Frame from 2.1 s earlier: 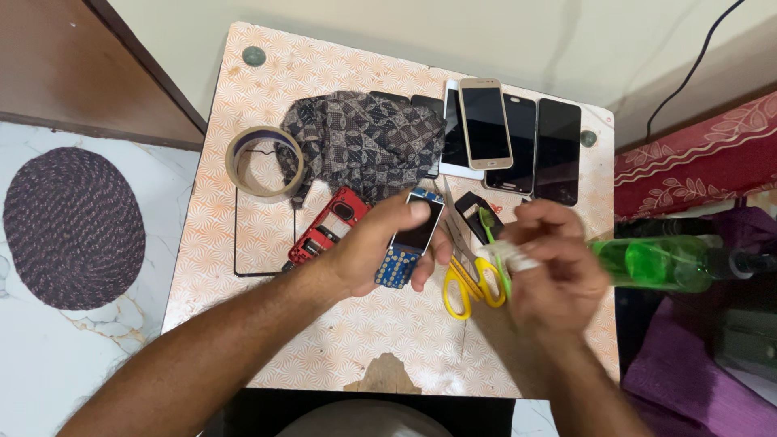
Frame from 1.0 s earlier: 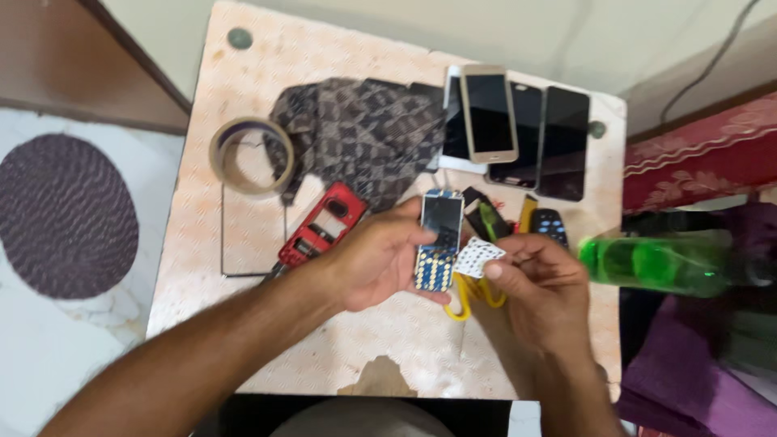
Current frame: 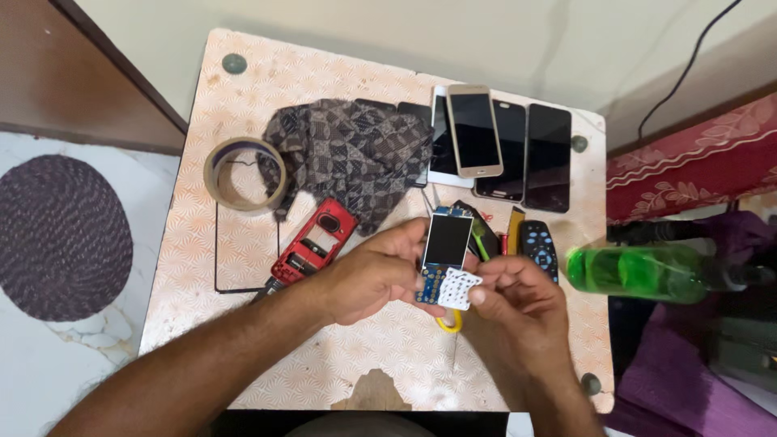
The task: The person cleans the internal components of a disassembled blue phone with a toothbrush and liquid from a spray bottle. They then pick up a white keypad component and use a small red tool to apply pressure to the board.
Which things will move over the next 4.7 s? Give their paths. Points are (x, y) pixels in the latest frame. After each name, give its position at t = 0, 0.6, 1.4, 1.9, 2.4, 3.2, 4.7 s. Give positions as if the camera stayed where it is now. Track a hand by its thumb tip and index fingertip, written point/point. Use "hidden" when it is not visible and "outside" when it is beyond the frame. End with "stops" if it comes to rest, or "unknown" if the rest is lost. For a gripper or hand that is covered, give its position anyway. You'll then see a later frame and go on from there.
right hand: (477, 293)/(480, 271) (488, 289)/(497, 262) (481, 289)/(490, 263) (471, 300)/(492, 259) (466, 298)/(489, 263) stops

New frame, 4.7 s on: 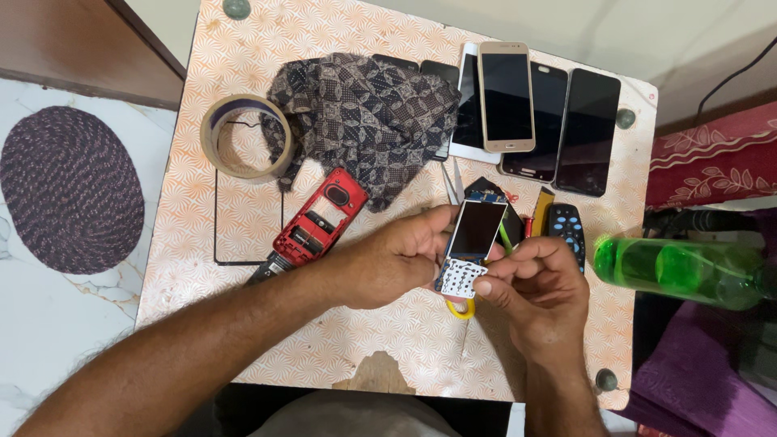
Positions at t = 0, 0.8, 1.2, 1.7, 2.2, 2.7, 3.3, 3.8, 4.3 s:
white dotted keypad sheet: (461, 279) (460, 280) (462, 280) (463, 283) (496, 282) (483, 278) (483, 277) (478, 274) (481, 268)
right hand: (486, 281)/(513, 253) (484, 282)/(510, 256) (486, 282)/(512, 256) (487, 285)/(513, 261) (518, 282)/(544, 258) (509, 280)/(536, 256) (507, 279)/(532, 243) (502, 277)/(527, 240) (504, 273)/(530, 248)

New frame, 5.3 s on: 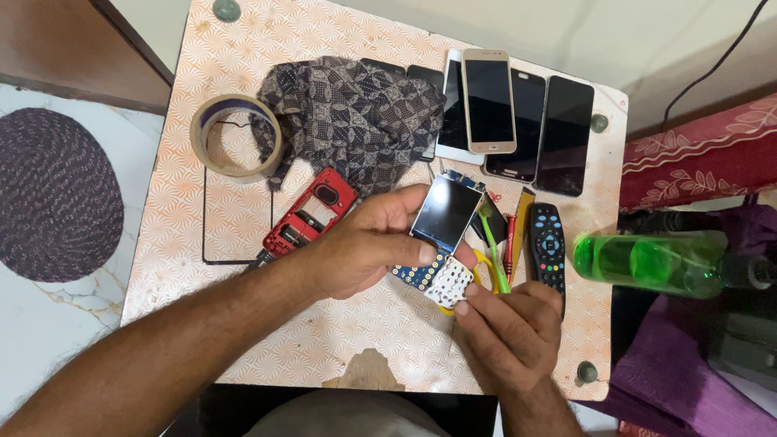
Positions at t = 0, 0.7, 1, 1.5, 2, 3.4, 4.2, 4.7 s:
blue phone circuit board with screen: (438, 231) (452, 223) (457, 231) (458, 233) stops
white dotted keypad sheet: (449, 283) (472, 278) (449, 272) (445, 271) stops
right hand: (451, 309)/(459, 304) (489, 283)/(500, 265) (468, 277)/(493, 245) (466, 273)/(491, 244) stops

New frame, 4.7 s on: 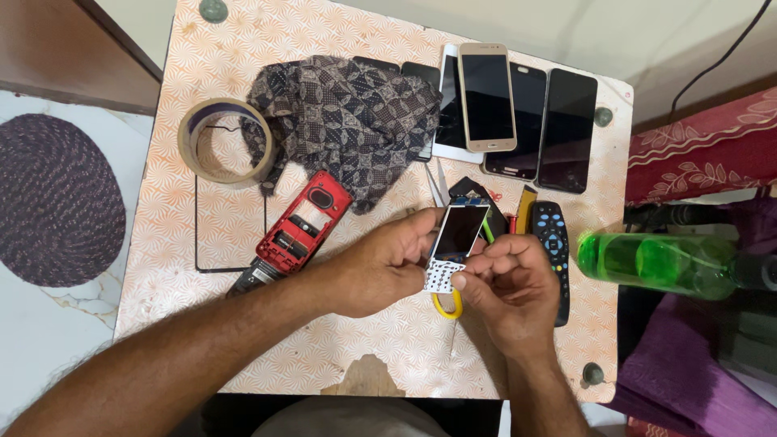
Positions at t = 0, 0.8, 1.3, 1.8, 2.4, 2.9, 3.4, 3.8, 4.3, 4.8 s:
blue phone circuit board with screen: (456, 243) (455, 243) (453, 242) (451, 239) (453, 240) (451, 241) (459, 228) (454, 222) (437, 203) (442, 197)
white dotted keypad sheet: (442, 277) (443, 276) (441, 273) (438, 276) (443, 269) (441, 271) (456, 266) (455, 267) (442, 248) (448, 236)
left hand: (434, 278)/(480, 222) (432, 271)/(474, 232) (429, 268)/(474, 225) (424, 269)/(474, 221) (432, 268)/(474, 232) (433, 269)/(472, 226) (447, 267)/(482, 214) (441, 262)/(478, 197) (425, 241)/(462, 185) (420, 236)/(462, 174)
right hand: (462, 276)/(487, 251) (460, 274)/(484, 251) (457, 272)/(483, 249) (452, 284)/(487, 284) (457, 272)/(487, 262) (455, 267)/(483, 251) (476, 261)/(503, 239) (475, 263)/(508, 236) (465, 273)/(506, 239) (549, 283)/(562, 269)

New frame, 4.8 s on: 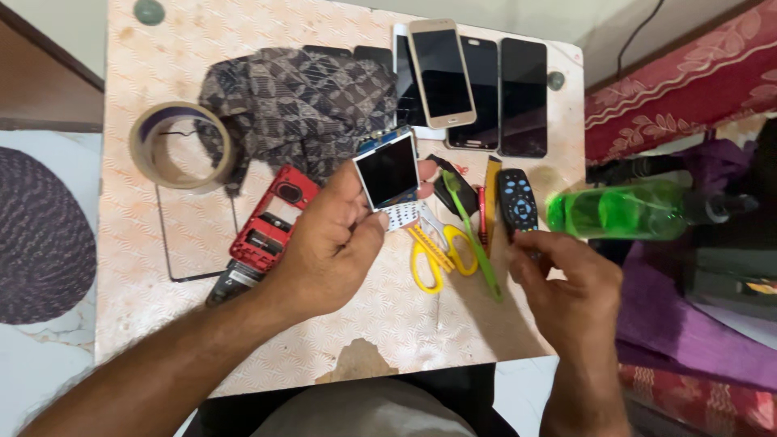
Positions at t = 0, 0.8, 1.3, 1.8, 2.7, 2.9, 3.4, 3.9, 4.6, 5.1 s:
blue phone circuit board with screen: (391, 178) (387, 186) (385, 186) (394, 190) (405, 203) (405, 204) (398, 200) (371, 193) (361, 196) (356, 192)
white dotted keypad sheet: (402, 216) (401, 225) (396, 226) (402, 228) (405, 241) (405, 240) (396, 250) (403, 276) (396, 236) (391, 234)
small red screwdriver: (482, 212) (482, 212) (482, 212) (476, 219) (463, 234) (461, 239) (452, 244) (482, 257) (504, 285) (440, 292)
left hand: (377, 220)/(406, 153) (387, 222)/(403, 157) (383, 225)/(407, 157) (390, 226)/(411, 161) (396, 237)/(422, 180) (395, 236)/(422, 180) (401, 221)/(415, 183) (382, 199)/(393, 176) (392, 219)/(376, 188) (387, 214)/(374, 189)
right hand: (512, 251)/(521, 235) (417, 242)/(424, 228) (491, 240)/(493, 229) (524, 225)/(525, 190) (416, 239)/(430, 224) (416, 241)/(427, 228) (410, 243)/(420, 237) (426, 282)/(431, 275) (499, 284)/(494, 260) (421, 280)/(435, 270)

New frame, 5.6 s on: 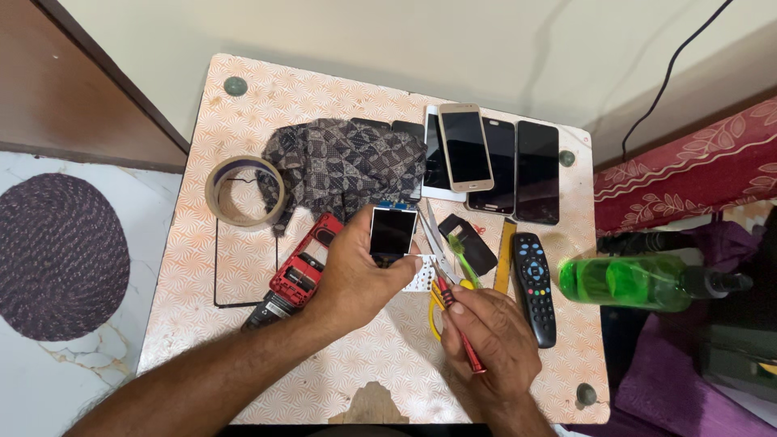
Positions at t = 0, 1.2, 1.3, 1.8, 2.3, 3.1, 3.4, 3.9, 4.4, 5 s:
blue phone circuit board with screen: (392, 235) (400, 229) (401, 229) (410, 234) (417, 242) (414, 240) (407, 234) (408, 233) (419, 241) (424, 246)
white dotted keypad sheet: (420, 273) (410, 288) (407, 288) (405, 289) (406, 297) (403, 295) (400, 290) (401, 288) (405, 293) (407, 295)
small red screwdriver: (459, 324) (459, 281) (457, 282) (502, 300) (462, 342) (470, 333) (463, 332) (460, 327) (475, 338) (464, 336)
left hand: (417, 258)/(407, 234) (404, 258)/(411, 211) (409, 270)/(416, 209) (409, 277)/(424, 212) (411, 286)/(433, 221) (406, 285)/(430, 216) (405, 279)/(422, 209) (404, 277)/(422, 208) (418, 279)/(435, 211) (422, 283)/(441, 216)
right hand: (443, 314)/(457, 305) (428, 292)/(427, 296) (425, 292)/(423, 294) (498, 293)/(467, 287) (444, 337)/(457, 324) (457, 324)/(468, 316) (448, 321)/(458, 313) (448, 318)/(456, 311) (467, 326)/(474, 317) (450, 328)/(461, 319)

